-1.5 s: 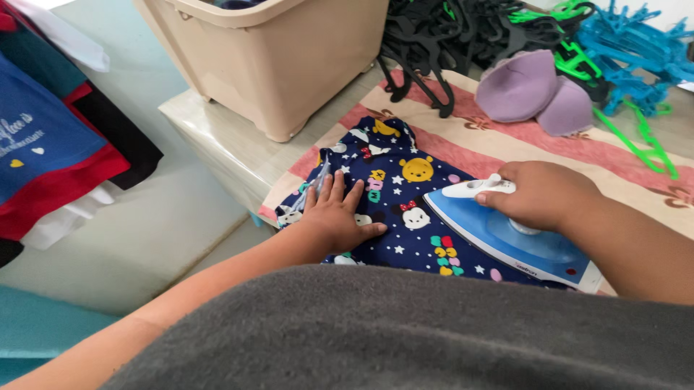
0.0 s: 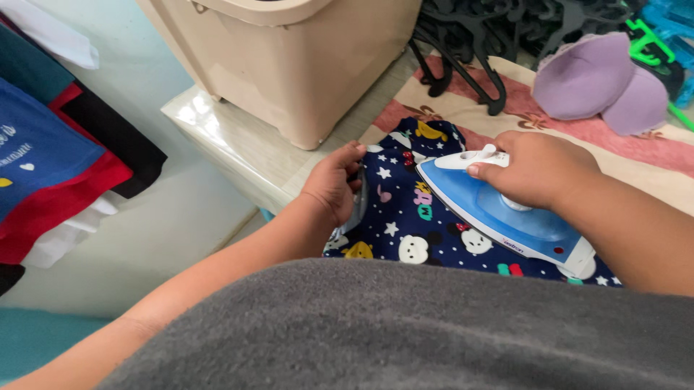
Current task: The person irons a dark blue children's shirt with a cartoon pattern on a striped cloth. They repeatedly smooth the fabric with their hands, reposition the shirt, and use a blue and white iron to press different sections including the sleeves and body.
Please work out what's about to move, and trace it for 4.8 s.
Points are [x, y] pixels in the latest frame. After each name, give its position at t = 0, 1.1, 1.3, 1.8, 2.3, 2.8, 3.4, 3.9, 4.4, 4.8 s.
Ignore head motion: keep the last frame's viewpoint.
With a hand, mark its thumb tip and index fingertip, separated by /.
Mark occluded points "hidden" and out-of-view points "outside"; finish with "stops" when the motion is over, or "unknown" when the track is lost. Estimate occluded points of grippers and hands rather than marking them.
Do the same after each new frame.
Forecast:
blue and white iron: [507, 213] [556, 235] [599, 269] outside outside outside outside [681, 281] [669, 276] outside
dark blue cartoon-print shirt: [418, 217] [447, 225] [463, 232] [513, 244] [546, 247] [535, 242] [509, 240] [532, 249] [522, 253] [519, 253]
left hand: [359, 147]/[361, 145] [395, 176]/[368, 152] [395, 178]/[368, 149] [399, 181]/[379, 153] [499, 190]/[494, 174] [509, 189]/[509, 170] [487, 173]/[480, 167] [467, 180]/[456, 157] [413, 200]/[382, 178] [400, 177]/[381, 177]
right hand: [473, 171]/[496, 153] [523, 194]/[549, 174] [564, 226]/[588, 207] outside outside outside [682, 259]/outside [645, 231]/[665, 199] [633, 236]/[645, 203] [667, 250]/[692, 225]

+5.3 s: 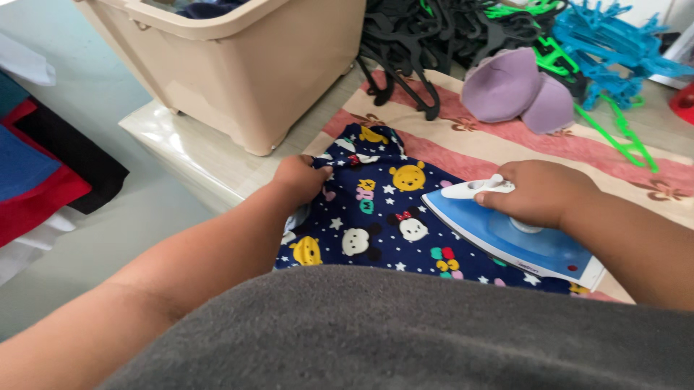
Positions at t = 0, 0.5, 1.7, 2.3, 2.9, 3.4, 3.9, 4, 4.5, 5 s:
blue and white iron: [513, 231] [451, 204] [495, 222] [458, 216] [456, 204] [423, 204] [390, 193] [389, 189] [391, 187] [400, 197]
dark blue cartoon-print shirt: [399, 217] [355, 197] [379, 217] [335, 200] stops
left hand: [330, 171]/[316, 173] [326, 160]/[322, 167] [315, 161]/[315, 164] [315, 179]/[315, 165] [311, 171]/[307, 153] [313, 162]/[308, 157] [325, 171]/[309, 153] [328, 175]/[308, 152] [325, 189]/[305, 153] [327, 190]/[307, 152]
right hand: [482, 200]/[504, 183] [418, 172]/[445, 164] [471, 184]/[503, 181] [429, 192]/[465, 180] [427, 180]/[463, 165] [394, 181]/[430, 171] [355, 171]/[393, 155] [357, 166]/[393, 151] [359, 168]/[394, 150] [369, 176]/[406, 165]

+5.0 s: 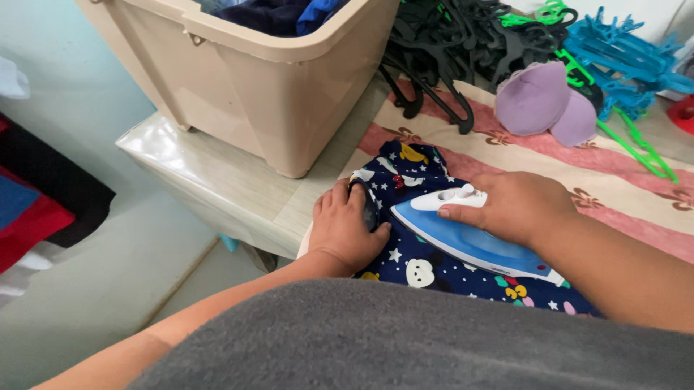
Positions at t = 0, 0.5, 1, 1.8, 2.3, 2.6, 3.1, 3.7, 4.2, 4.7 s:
blue and white iron: [477, 234] [538, 245] [542, 246] [541, 248] [551, 259] [560, 260] [603, 273] outside [647, 290] [596, 261]
dark blue cartoon-print shirt: [428, 255] [428, 255] [428, 255] [428, 255] [428, 255] [476, 264] [489, 262] [498, 264] [484, 261] [466, 247]
left hand: [387, 227]/[358, 183] [389, 223]/[363, 182] [389, 223]/[369, 187] [388, 222]/[370, 185] [393, 230]/[373, 193] [406, 227]/[379, 203] [403, 217]/[384, 200] [396, 211]/[372, 201] [391, 199]/[376, 210] [392, 197]/[379, 208]
right hand: [445, 214]/[473, 196] [514, 226]/[540, 202] [509, 221]/[542, 204] [508, 217]/[544, 206] [511, 228]/[544, 204] [521, 237]/[543, 220] [567, 254]/[578, 216] [672, 286]/outside [609, 272]/[622, 229] [559, 244]/[574, 213]

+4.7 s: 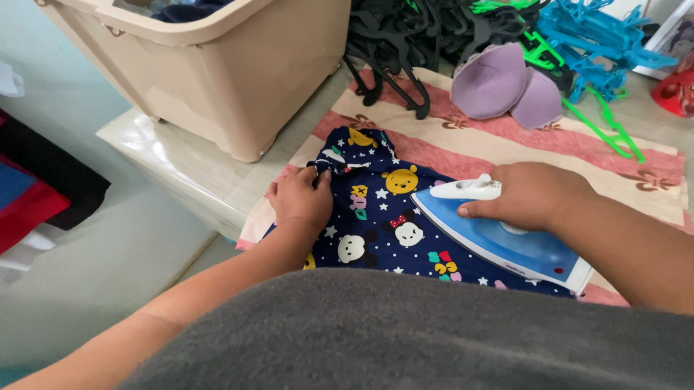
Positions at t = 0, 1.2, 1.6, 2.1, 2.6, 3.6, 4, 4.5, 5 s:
blue and white iron: [502, 231] outside outside outside outside stops
dark blue cartoon-print shirt: [399, 222] [451, 239] [451, 239] [451, 239] [451, 239] [440, 244] [461, 272] [466, 251] [473, 217]
left hand: [328, 174]/[320, 185] [380, 214]/[384, 189] [410, 222]/[421, 197] [466, 224]/[480, 186] [439, 247]/[445, 209] [424, 246]/[415, 214] [449, 242]/[467, 217] [327, 191]/[323, 176] [304, 93]/[292, 81]
right hand: [464, 214]/[494, 188] outside [686, 161]/outside [676, 192]/outside [660, 231]/outside [523, 251]/[541, 242] [517, 249]/[564, 258] [634, 164]/[660, 180] outside/[692, 95]

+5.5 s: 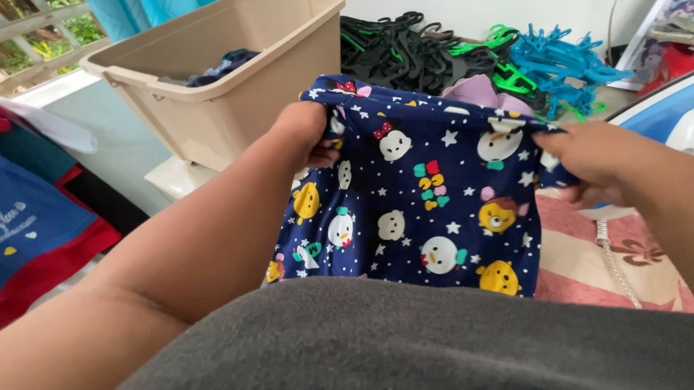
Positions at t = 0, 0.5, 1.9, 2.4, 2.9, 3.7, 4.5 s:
dark blue cartoon-print shirt: [418, 190] [468, 59] [439, 209] [443, 211] [439, 203] [439, 217] [431, 212]
left hand: [321, 109]/[334, 130] [346, 8]/[354, 17] [341, 270]/[345, 242] [332, 266]/[337, 252] [321, 246]/[330, 235] [327, 283]/[342, 275] [378, 239]/[374, 227]
right hand: [531, 139]/[534, 154] [621, 34]/[606, 23] [553, 283]/[568, 284] [549, 288]/[568, 293] [577, 276]/[583, 264] [586, 334]/[598, 315] [487, 263]/[503, 226]

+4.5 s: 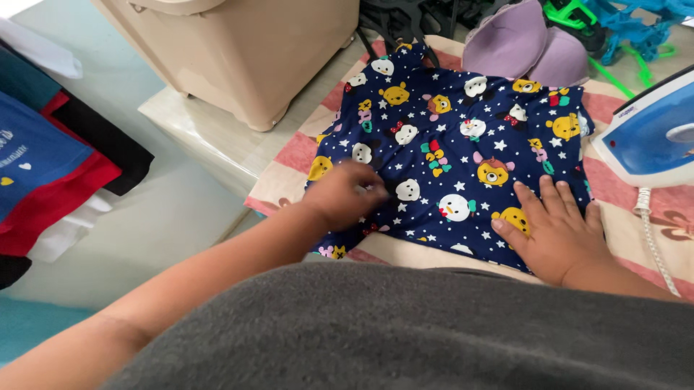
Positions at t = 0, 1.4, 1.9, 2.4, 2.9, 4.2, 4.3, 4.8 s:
blue and white iron: [656, 132] [656, 132] [656, 132] [656, 132] [693, 117] [509, 205] [493, 205] [469, 203]
dark blue cartoon-print shirt: [447, 157] [447, 157] [447, 157] [447, 157] [447, 157] [427, 135] [426, 137] [426, 131]
left hand: [381, 193]/[377, 178] [335, 140]/[321, 112] [396, 204]/[406, 169] [402, 209]/[413, 170] [430, 232]/[429, 215] [313, 190]/[317, 197] [309, 192]/[313, 198] [281, 192]/[275, 204]
right hand: [500, 224]/[524, 183] [475, 210]/[498, 179] [449, 223]/[472, 190] [626, 200]/outside outside [476, 195]/[482, 148] [458, 195]/[469, 156] [430, 195]/[447, 172]

